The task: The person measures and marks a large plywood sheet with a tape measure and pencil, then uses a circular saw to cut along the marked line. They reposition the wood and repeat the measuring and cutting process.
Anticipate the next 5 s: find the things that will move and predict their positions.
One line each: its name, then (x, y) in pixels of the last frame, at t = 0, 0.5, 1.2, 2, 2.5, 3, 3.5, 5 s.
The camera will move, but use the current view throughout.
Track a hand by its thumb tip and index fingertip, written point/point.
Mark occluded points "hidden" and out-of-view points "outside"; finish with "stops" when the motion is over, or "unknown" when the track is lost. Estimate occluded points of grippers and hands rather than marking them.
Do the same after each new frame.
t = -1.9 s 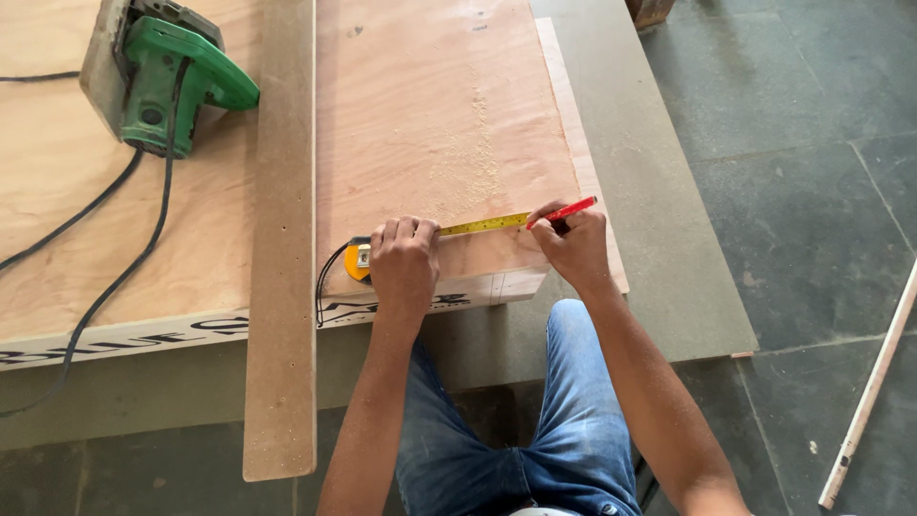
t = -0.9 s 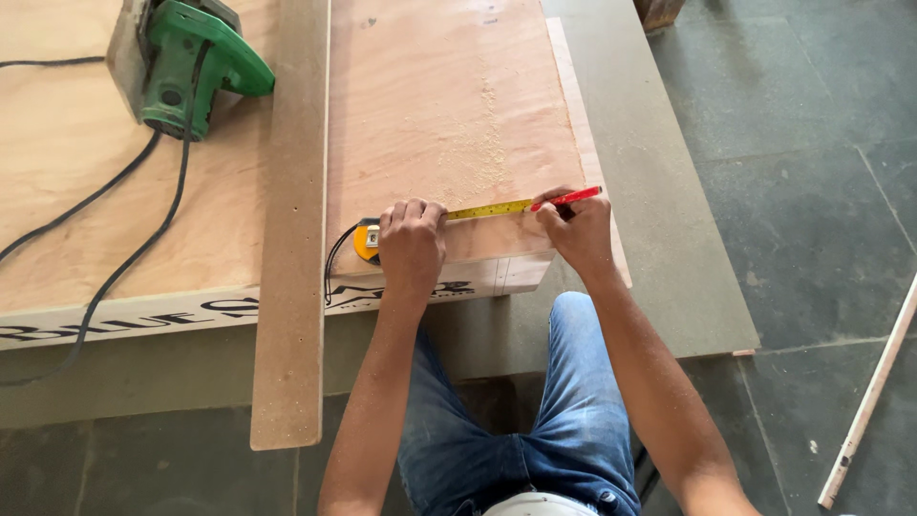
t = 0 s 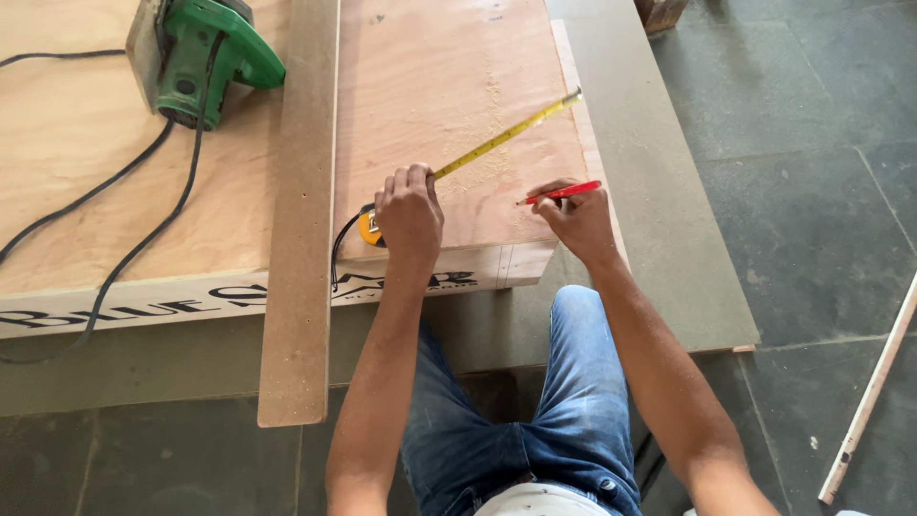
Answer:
yellow and black tape measure: (372, 225) (400, 175) (442, 231) outside outside outside outside outside
red pencil: (562, 192) (588, 181) (486, 201) outside outside outside outside outside
left hand: (433, 175)/(428, 173) (407, 167)/(406, 154) (383, 199)/(416, 197) (885, 123)/(845, 173) outside outside outside outside
right hand: (546, 206)/(537, 197) (571, 187)/(559, 185) (418, 193)/(438, 170) outside outside outside outside outside

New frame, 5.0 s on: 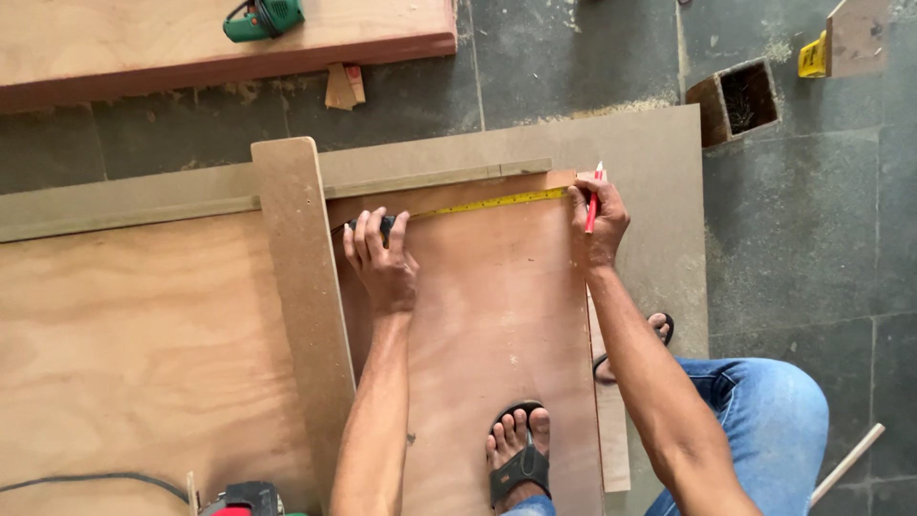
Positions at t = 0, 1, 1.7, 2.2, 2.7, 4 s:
red pencil: (593, 199) (554, 209) stops
right hand: (573, 186)/(580, 181) (532, 207)/(526, 200) (531, 208)/(525, 201) stops

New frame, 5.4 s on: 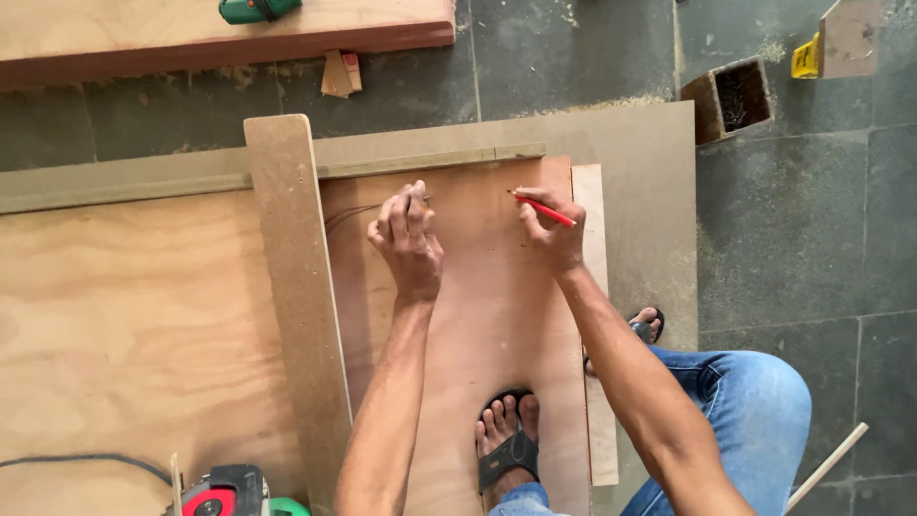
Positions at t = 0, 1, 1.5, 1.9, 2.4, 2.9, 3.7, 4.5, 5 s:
yellow and black tape measure: (415, 209) (428, 231) (404, 285) (245, 340) (208, 398) (230, 391) stops
red pencil: (543, 209) (565, 219) (465, 252) (329, 315) (214, 319) stops
large plywood sheet: (244, 348) (244, 348) (244, 348) (244, 348) (244, 348) (244, 348) (244, 348) (459, 418) (479, 406)
left hand: (430, 214)/(419, 185) (449, 234)/(419, 203) (426, 280)/(389, 257) (276, 317)/(222, 327) (242, 352)/(194, 360) (504, 228)/(522, 185) (565, 338)/(593, 324) (560, 364)/(551, 358) (562, 362)/(552, 362)
right hand: (526, 204)/(521, 192) (547, 223)/(544, 216) (468, 280)/(468, 279) (353, 334)/(362, 326) (306, 320)/(299, 314) (558, 253)/(542, 193) (584, 251)/(575, 253) (563, 213)/(563, 214) (565, 214)/(568, 216)

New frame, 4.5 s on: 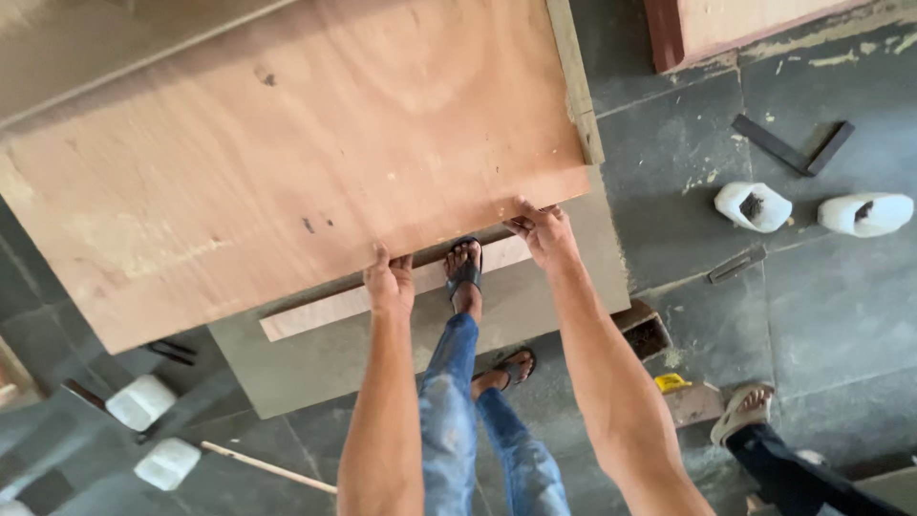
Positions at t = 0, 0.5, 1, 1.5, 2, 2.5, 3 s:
large plywood sheet: (301, 136) (310, 148) (305, 161) (316, 172) (323, 189) (336, 219) (336, 219)
left hand: (376, 244)/(377, 235) (379, 244)/(374, 236) (386, 256)/(378, 248) (393, 270)/(388, 259) (395, 272)/(394, 265) (458, 352)/(472, 356) (333, 405)/(356, 368)
right hand: (524, 203)/(522, 204) (525, 203)/(523, 207) (530, 211)/(528, 214) (535, 228)/(534, 220) (541, 235)/(536, 229) (526, 353)/(522, 344) (387, 310)/(389, 286)

